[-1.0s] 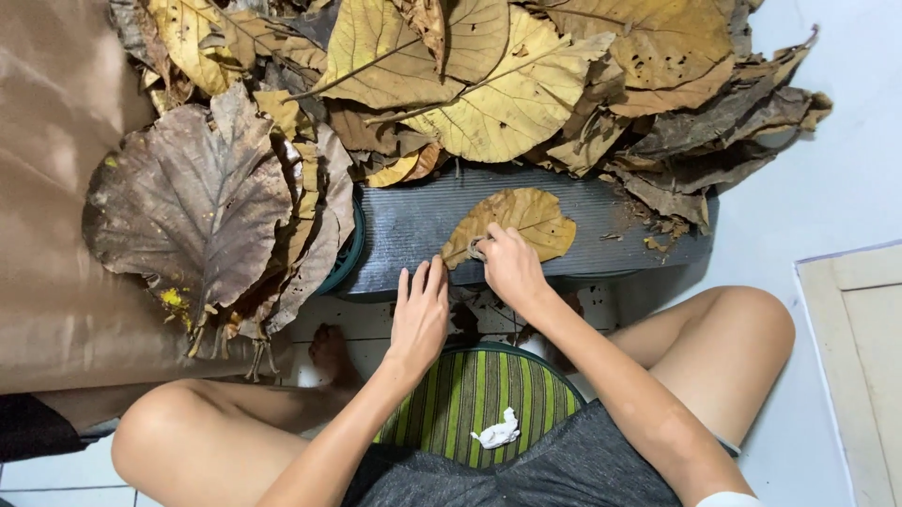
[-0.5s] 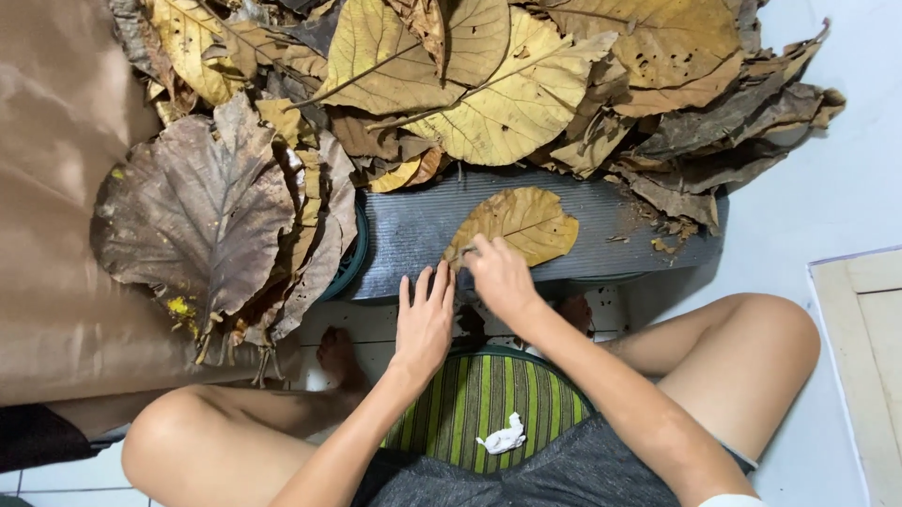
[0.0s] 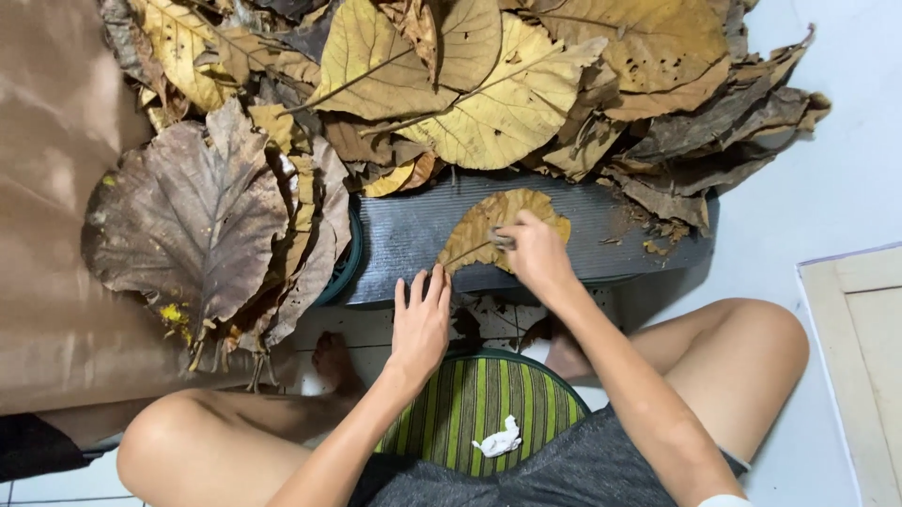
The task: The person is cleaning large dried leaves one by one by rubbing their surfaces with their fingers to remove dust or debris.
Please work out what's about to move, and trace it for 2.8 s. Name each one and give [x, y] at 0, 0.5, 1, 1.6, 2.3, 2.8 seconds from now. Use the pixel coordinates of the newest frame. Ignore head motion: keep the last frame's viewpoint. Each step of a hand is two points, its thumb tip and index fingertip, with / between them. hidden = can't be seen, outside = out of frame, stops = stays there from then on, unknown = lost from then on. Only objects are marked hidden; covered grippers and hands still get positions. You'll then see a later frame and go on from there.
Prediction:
small grey wiping wad: [500, 238] [512, 259] [507, 239] [551, 242] [548, 221] [490, 247]
right hand: [511, 249]/[497, 241] [525, 272]/[512, 267] [516, 249]/[504, 244] [558, 258]/[547, 253] [557, 241]/[547, 234] [515, 258]/[488, 249]

